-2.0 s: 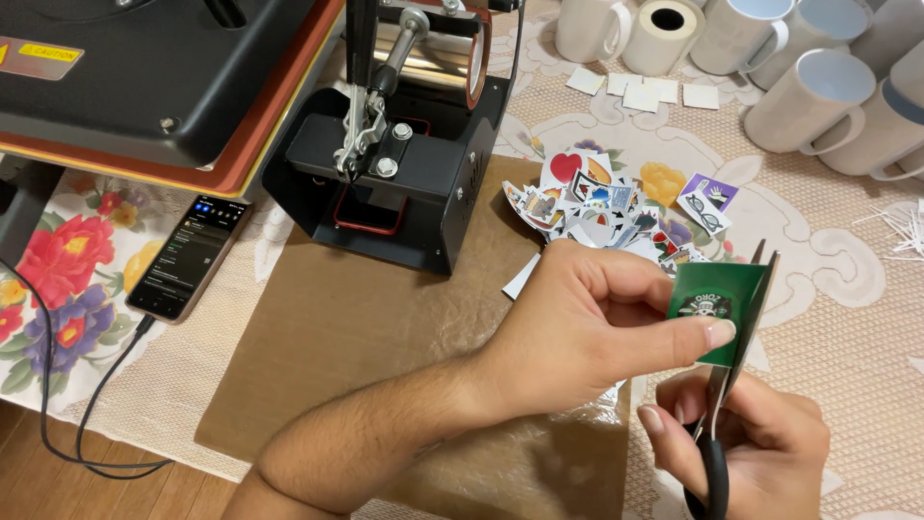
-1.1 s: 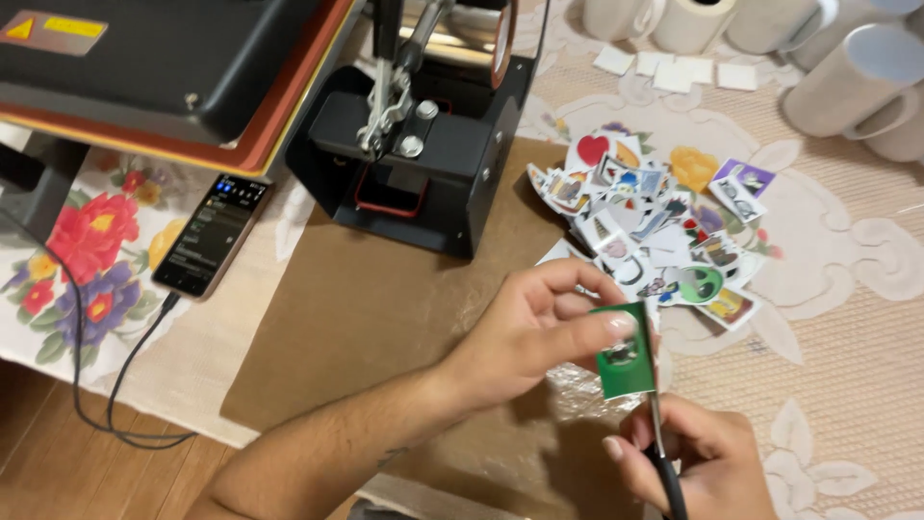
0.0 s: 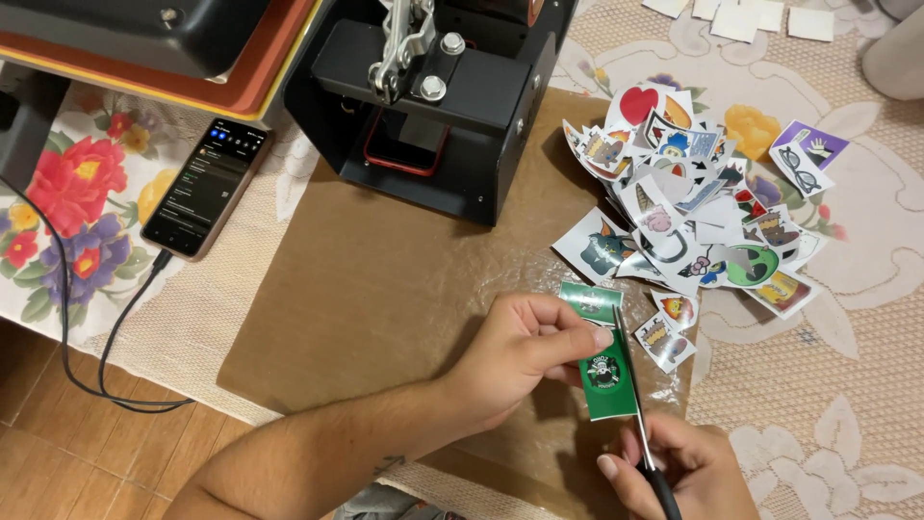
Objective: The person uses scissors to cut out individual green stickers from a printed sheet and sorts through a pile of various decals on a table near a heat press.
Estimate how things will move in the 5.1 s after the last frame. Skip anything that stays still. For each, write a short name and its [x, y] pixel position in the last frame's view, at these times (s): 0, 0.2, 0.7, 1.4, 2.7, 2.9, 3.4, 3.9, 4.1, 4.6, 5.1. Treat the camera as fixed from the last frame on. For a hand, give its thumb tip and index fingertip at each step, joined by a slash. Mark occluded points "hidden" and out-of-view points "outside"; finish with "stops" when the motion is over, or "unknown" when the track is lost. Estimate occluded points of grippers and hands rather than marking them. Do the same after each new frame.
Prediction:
black-handled scissors: [641, 430] [641, 431] [642, 435] [679, 454] [653, 452] [653, 451] [654, 452] [654, 449] stops
green rectangular sticker: [605, 373] [606, 374] [607, 376] [592, 387] [599, 376] [600, 379] [603, 385] [604, 383] [604, 385] [605, 385] [609, 378]
left hand: [605, 336]/[592, 347] [605, 338]/[593, 347] [603, 339]/[591, 346] [590, 340]/[583, 353] [613, 374]/[608, 368] [615, 378]/[610, 377] [619, 383]/[612, 380] [617, 382]/[611, 379] [618, 383]/[610, 382] [619, 382]/[612, 381] [618, 374]/[616, 371]
right hand: [599, 458]/[631, 471] [600, 460]/[632, 471] [598, 458]/[633, 473] [627, 505]/[669, 508] [593, 487]/[642, 499] [597, 491]/[641, 501] [596, 490]/[641, 504] [598, 489]/[641, 501] [597, 488]/[641, 504] [596, 483]/[640, 508] [593, 476]/[631, 501]

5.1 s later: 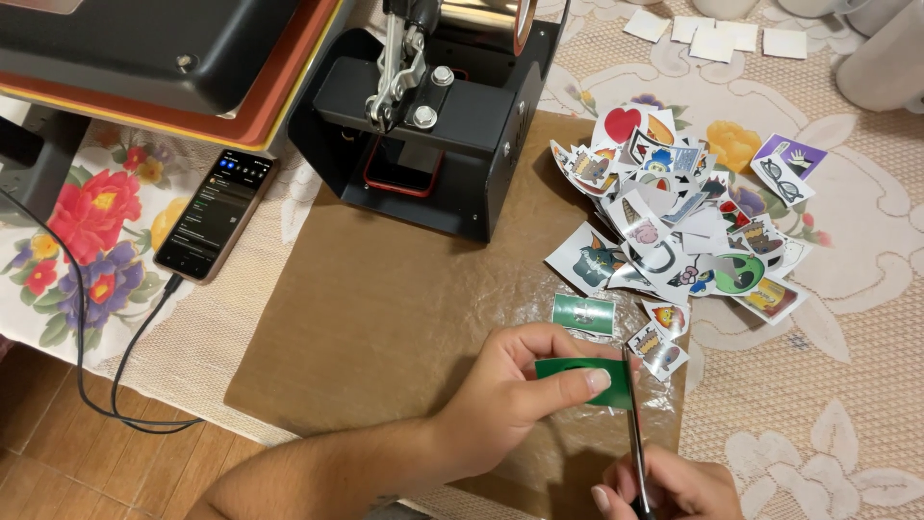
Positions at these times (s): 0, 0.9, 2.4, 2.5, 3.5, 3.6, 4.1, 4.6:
black-handled scissors: [637, 449] [655, 450] [768, 503] [808, 482] [851, 452] stops
green rectangular sticker: [583, 383] [572, 374] hidden [417, 288] stops
thin white paper strip: [617, 411] [617, 411] [617, 411] [617, 411] [617, 411] [617, 411] [606, 391] [594, 371]
left hand: [602, 381]/[600, 379] [593, 371]/[563, 375] [468, 295]/[479, 288] [523, 330]/[528, 334] [590, 379]/[593, 379] [592, 383]/[592, 386] [594, 368]/[580, 351] [593, 381]/[586, 364]
right hand: [588, 486]/[626, 510] [604, 496]/[655, 515] outside/[744, 509] outside/[785, 480] [616, 464]/[631, 416] [615, 441]/[622, 411] [627, 437]/[620, 402] [612, 398]/[601, 363]

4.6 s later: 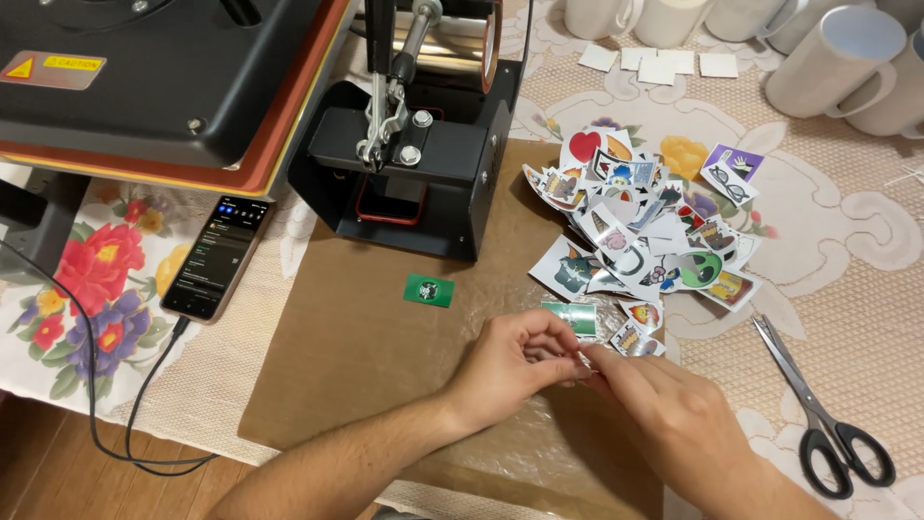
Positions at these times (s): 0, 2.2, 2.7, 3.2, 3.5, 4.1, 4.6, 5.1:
black-handled scissors: [813, 407] [813, 407] [813, 407] [822, 426] [844, 427] [720, 422] [722, 387] [689, 383]
green rectangular sticker: [570, 319] [570, 319] [570, 319] [573, 328] [568, 328] [571, 320] [619, 377] [588, 367]
left hand: [586, 370]/[578, 355] [491, 367]/[473, 301] [583, 351]/[570, 322] [584, 341]/[573, 306] [578, 354]/[569, 315] [569, 336]/[548, 333] [626, 413]/[639, 395] [618, 382]/[618, 370]

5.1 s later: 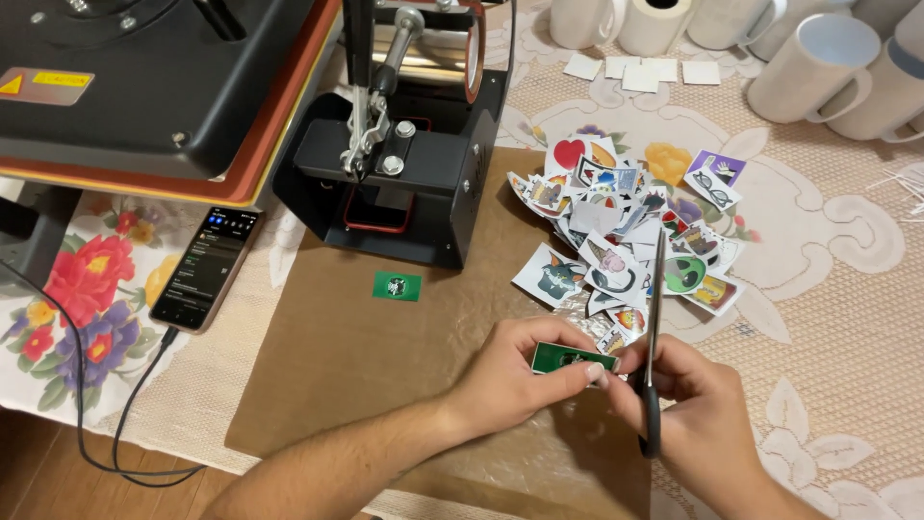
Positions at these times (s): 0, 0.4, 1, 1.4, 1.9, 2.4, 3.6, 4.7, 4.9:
black-handled scissors: [650, 361] [569, 402] [588, 420] [584, 412] [584, 403] [584, 397] [596, 392] [588, 382] [588, 382]
green rectangular sticker: [575, 363] [559, 360] [574, 381] stops
left hand: [598, 373]/[599, 362] [581, 360]/[585, 354] [602, 387]/[607, 393] [601, 384]/[608, 388] [599, 383]/[610, 387] [598, 380]/[608, 375] [595, 377]/[599, 373] stops
right hand: [601, 383]/[621, 379] [576, 461]/[592, 433] [576, 461]/[603, 459] [576, 458]/[604, 459] [575, 455]/[602, 459] [572, 455]/[603, 462] [570, 452]/[609, 461] [577, 440]/[605, 464] [577, 439]/[607, 465]

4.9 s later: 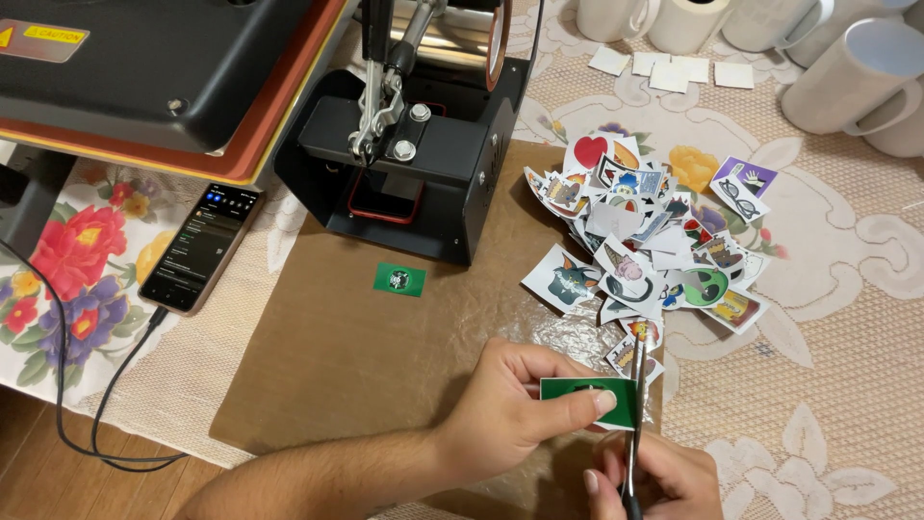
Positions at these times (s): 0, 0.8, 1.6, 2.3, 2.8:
black-handled scissors: [632, 441] [638, 442] [674, 446] [713, 361] [724, 361]
green rectangular sticker: [589, 402] [596, 416] [578, 399] [607, 388] [609, 372]
left hand: [609, 400]/[610, 397] [624, 421]/[622, 442] [601, 400]/[591, 405] [621, 400]/[605, 400] [611, 386]/[616, 372]
right hand: [585, 467]/[616, 496] [593, 468]/[613, 484] [607, 472]/[641, 499] [649, 390]/[686, 399] [673, 387]/[702, 387]

